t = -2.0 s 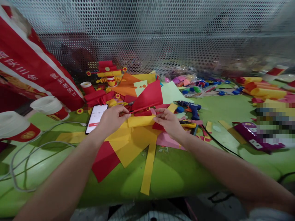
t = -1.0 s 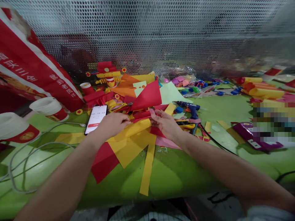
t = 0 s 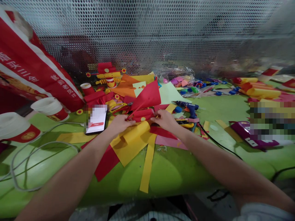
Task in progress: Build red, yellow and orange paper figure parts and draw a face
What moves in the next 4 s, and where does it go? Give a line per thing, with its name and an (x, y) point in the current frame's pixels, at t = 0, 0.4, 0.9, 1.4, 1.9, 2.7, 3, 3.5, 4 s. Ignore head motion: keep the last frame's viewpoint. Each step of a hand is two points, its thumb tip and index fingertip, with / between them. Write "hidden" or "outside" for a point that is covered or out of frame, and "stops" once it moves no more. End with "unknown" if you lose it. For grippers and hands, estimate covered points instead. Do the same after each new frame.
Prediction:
yellow paper roll: (137, 131) (137, 131) (137, 131) (137, 131) (145, 120) (145, 117) stops
red rolled paper hat with yellow dot: (143, 115) (144, 111) (144, 109) (137, 103) (133, 100) (141, 105) (142, 106) stops
thin red paper stick: (137, 109) (135, 97) (138, 100) (124, 93) (114, 92) (125, 94) stops
left hand: (137, 122)/(133, 125) (140, 117)/(134, 121) (139, 117)/(137, 121) (134, 111)/(127, 119) (129, 108)/(126, 115) (137, 111)/(133, 116) (138, 113)/(136, 115) stops
right hand: (150, 119)/(154, 119) (149, 120)/(150, 117) (150, 114)/(152, 115) (147, 124)/(149, 122) (156, 113)/(157, 112) (156, 113)/(159, 108) (157, 112)/(159, 106) stops

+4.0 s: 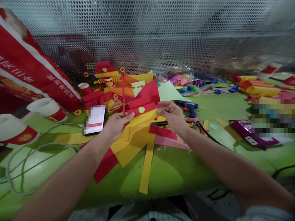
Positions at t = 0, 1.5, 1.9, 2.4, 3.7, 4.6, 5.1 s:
yellow paper roll: (144, 117) (143, 119) (140, 115) (137, 112) (136, 106) (134, 113) (143, 114)
red rolled paper hat with yellow dot: (141, 107) (141, 107) (134, 100) (129, 96) (128, 96) (119, 94) (123, 95)
thin red paper stick: (124, 95) (125, 95) (110, 91) (106, 91) (103, 91) (90, 93) (91, 92)
blue hot glue gun: (188, 106) (188, 106) (188, 106) hidden (153, 111) hidden (165, 96)
left hand: (137, 115)/(134, 117) (138, 116)/(137, 117) (131, 107)/(129, 111) (126, 107)/(129, 111) (125, 107)/(129, 106) (115, 101)/(118, 106) unknown
right hand: (157, 110)/(158, 106) (153, 113)/(154, 106) (184, 102)/(190, 106) unknown

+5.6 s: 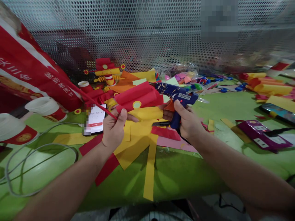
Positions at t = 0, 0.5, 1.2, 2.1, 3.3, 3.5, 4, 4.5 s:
yellow paper roll: (146, 114) (146, 115) (139, 103) (138, 103) (135, 102) stops
red rolled paper hat with yellow dot: (128, 95) (132, 97) (127, 94) (126, 94) (123, 93) stops
thin red paper stick: (91, 88) (92, 86) (89, 89) (87, 87) (80, 85) (79, 85) stops
blue hot glue gun: (180, 96) (177, 95) (167, 108) (166, 109) (170, 106) (170, 105) (171, 104) (172, 103)
right hand: (174, 100)/(165, 106) (173, 100)/(167, 107) (158, 117)/(157, 117) (156, 119)/(155, 116) (159, 115)/(160, 114) (160, 115)/(160, 113) (161, 112)/(161, 114) (162, 112)/(166, 119)

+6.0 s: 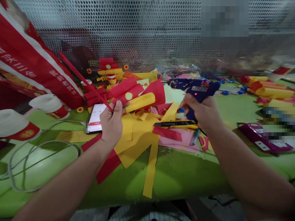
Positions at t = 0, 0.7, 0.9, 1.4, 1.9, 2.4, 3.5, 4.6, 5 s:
yellow paper roll: (140, 103) (148, 109) (150, 110) (153, 115) (152, 114) (151, 115) (150, 116) (152, 115) (150, 118)
red rolled paper hat with yellow dot: (127, 91) (133, 96) (135, 97) (143, 101) (148, 104) (147, 104) (148, 106) (153, 104) (151, 107)
thin red paper stick: (86, 82) (98, 86) (101, 86) (116, 95) (120, 95) (124, 94) (122, 91) (104, 85) (128, 91)
blue hot glue gun: (196, 88) (191, 107) stops
left hand: (120, 101)/(124, 105) (127, 103)/(129, 108) (130, 103)/(129, 108) (135, 109)/(134, 117) (139, 110)/(139, 118) (138, 110)/(137, 117) (139, 111)/(136, 118) (129, 103)/(132, 108) (136, 114)/(125, 118)
right hand: (181, 96)/(181, 106) (190, 95)/(202, 103) (170, 106)/(170, 107) (163, 112)/(162, 114) (162, 113)/(160, 114) (162, 114)/(159, 114) (162, 114)/(160, 115) (164, 113)/(156, 109) (163, 115)/(155, 110)

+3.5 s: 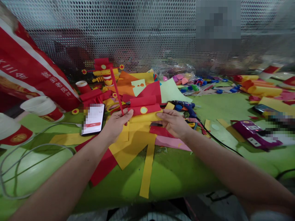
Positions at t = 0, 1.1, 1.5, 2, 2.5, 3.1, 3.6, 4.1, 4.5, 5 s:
yellow paper roll: (146, 117) (148, 115) (146, 119) (144, 122) (144, 125) (143, 126) (143, 125) (145, 123) (146, 122) (145, 120)
red rolled paper hat with yellow dot: (143, 106) (149, 104) (146, 107) (144, 111) (144, 116) (144, 116) (144, 116) (146, 113) (147, 112) (142, 107)
thin red paper stick: (117, 92) (98, 86) (123, 92) (123, 95) (124, 97) (124, 98) (124, 98) (122, 96) (126, 93) (123, 92)
left hand: (134, 112)/(132, 119) (124, 104)/(127, 109) (132, 115)/(120, 119) (127, 120)/(119, 121) (129, 121)/(122, 124) (130, 121)/(123, 126) (131, 120)/(122, 126) (131, 113)/(127, 121) (137, 116)/(134, 108) (135, 112)/(129, 117)
right hand: (156, 115)/(155, 115) (160, 113)/(152, 109) (159, 115)/(150, 110) (155, 116)/(153, 117) (151, 118)/(151, 120) (150, 120)/(149, 120) (150, 117)/(149, 118) (152, 116)/(146, 117) (154, 115)/(149, 115) (158, 113)/(154, 114)

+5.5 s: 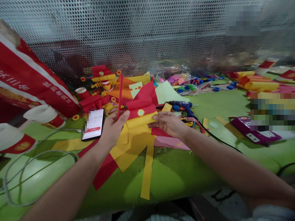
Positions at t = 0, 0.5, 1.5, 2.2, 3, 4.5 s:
yellow paper roll: (142, 120) (144, 117) (138, 111) (142, 123) (139, 109) (141, 118)
red rolled paper hat with yellow dot: (140, 108) (142, 107) (136, 101) (143, 112) (136, 102) (140, 104)
thin red paper stick: (120, 97) (111, 98) (112, 99) (149, 121) (137, 110) (136, 112)
left hand: (129, 113)/(126, 118) (129, 113)/(124, 121) (130, 115)/(123, 125) (135, 126)/(135, 133) (128, 114)/(128, 121) (132, 118)/(132, 120)
right hand: (152, 118)/(151, 116) (154, 115)/(153, 114) (160, 106)/(160, 107) (155, 127)/(157, 116) (159, 108)/(161, 109) (156, 112)/(160, 108)

